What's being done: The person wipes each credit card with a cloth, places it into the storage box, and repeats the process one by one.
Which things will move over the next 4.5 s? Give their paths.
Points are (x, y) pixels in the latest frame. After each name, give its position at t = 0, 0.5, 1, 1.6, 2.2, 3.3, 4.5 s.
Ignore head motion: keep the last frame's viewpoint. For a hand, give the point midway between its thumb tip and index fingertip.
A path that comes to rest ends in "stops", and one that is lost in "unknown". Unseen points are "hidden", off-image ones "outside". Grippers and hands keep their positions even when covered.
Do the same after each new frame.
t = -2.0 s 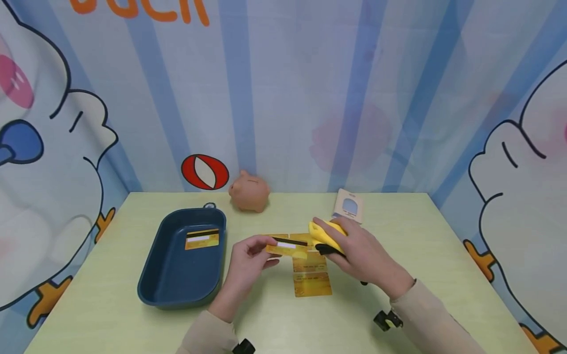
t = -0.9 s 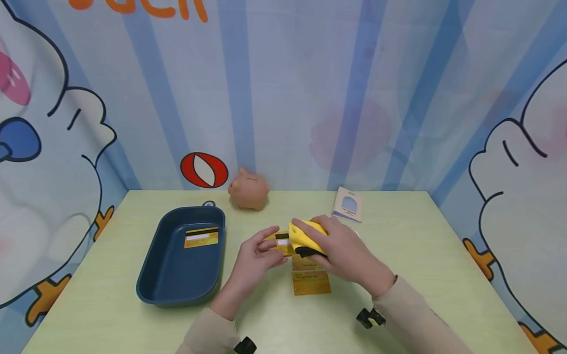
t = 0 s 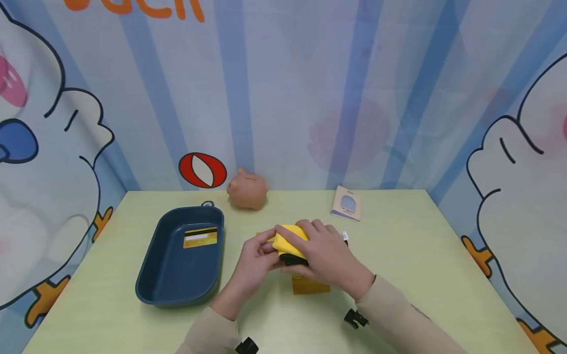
yellow and black cloth: (289, 244) (287, 242) (294, 237) (303, 237) (317, 237) (337, 239) (333, 242)
gold credit card: hidden hidden (276, 239) (280, 237) (276, 238) (204, 212) (198, 234)
left hand: (283, 234) (282, 231) (277, 231) (269, 227) (264, 227) (197, 203) (192, 226)
right hand: (280, 244) (281, 239) (286, 234) (294, 233) (304, 232) (322, 234) (320, 237)

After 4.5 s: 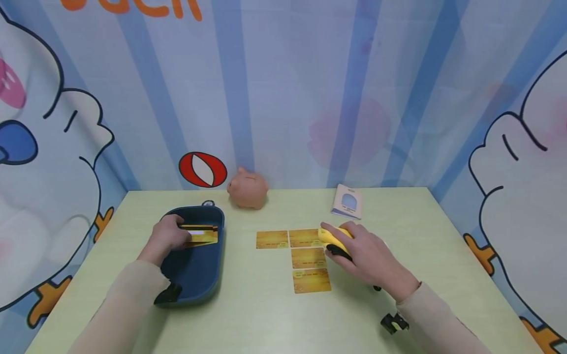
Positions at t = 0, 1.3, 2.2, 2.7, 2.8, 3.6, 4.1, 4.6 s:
left hand: (192, 226) (205, 214) (273, 233) (271, 234) (269, 233) (267, 231) (266, 234) (265, 236)

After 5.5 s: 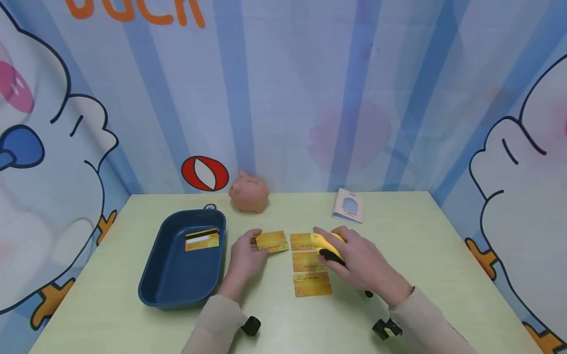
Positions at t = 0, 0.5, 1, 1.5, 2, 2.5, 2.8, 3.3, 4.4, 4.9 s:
yellow and black cloth: (328, 247) (321, 239) (310, 233) (293, 237) (287, 239) (285, 236) (286, 235) (296, 234) (320, 233) (322, 234)
gold credit card: (271, 242) (282, 236) (286, 238) hidden hidden hidden hidden (276, 232) (285, 236) (288, 245)
left hand: (266, 234) (272, 229) (278, 230) (282, 230) (283, 230) (283, 228) (284, 228) (277, 223) (273, 229) (278, 236)
right hand: (313, 240) (308, 232) (298, 227) (285, 233) (279, 234) (278, 232) (279, 232) (288, 228) (307, 227) (310, 228)

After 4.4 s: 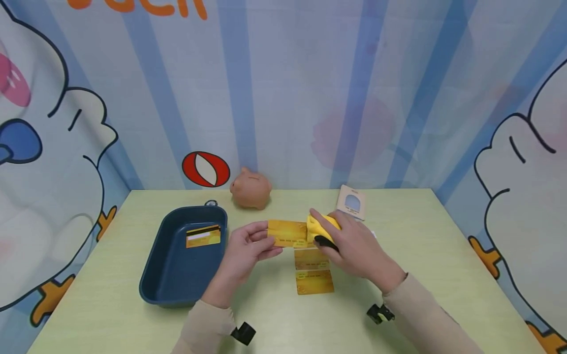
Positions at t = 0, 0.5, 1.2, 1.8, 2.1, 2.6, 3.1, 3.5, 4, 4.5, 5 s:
yellow and black cloth: (322, 231) (325, 232) (324, 229) (304, 229) (293, 232) (290, 233) (291, 233) (297, 232) (305, 234) (315, 236) (326, 234)
gold credit card: (287, 234) (291, 243) (293, 231) (287, 237) hidden hidden hidden (279, 232) (283, 233) (280, 239) (251, 227)
left hand: (275, 226) (280, 233) (281, 232) (284, 227) (285, 226) (285, 224) (284, 224) (281, 223) (273, 221) (267, 227) (240, 218)
right hand: (310, 225) (313, 226) (312, 222) (296, 225) (286, 230) (280, 232) (284, 230) (289, 230) (295, 230) (302, 231) (312, 230)

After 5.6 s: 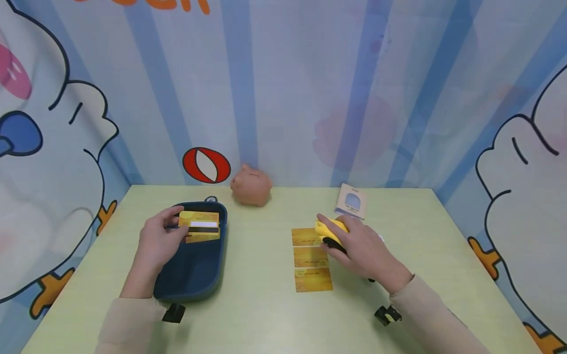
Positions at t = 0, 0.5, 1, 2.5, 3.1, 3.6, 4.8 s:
yellow and black cloth: (330, 234) (328, 235) (330, 235) (342, 234) (342, 234) (340, 235) (333, 235)
gold credit card: (199, 226) (202, 247) (203, 252) stops
left hand: (193, 213) (196, 233) (198, 235) (281, 250) (301, 271) stops

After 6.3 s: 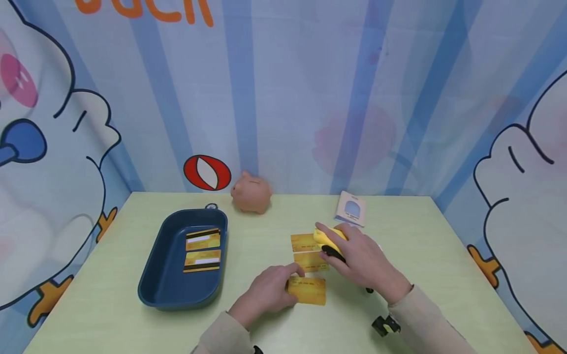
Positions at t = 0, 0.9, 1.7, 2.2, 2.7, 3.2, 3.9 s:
yellow and black cloth: (330, 243) (305, 241) (296, 237) (302, 234) (315, 236) (326, 236) (326, 238)
gold credit card: (307, 290) (287, 246) (285, 240) (284, 235) (287, 236) (288, 236) (289, 241)
left hand: (298, 280) (288, 236) (291, 229) (283, 223) (275, 222) (275, 223) (277, 231)
right hand: (315, 236) (296, 238) (285, 234) (292, 230) (301, 231) (311, 230) (323, 234)

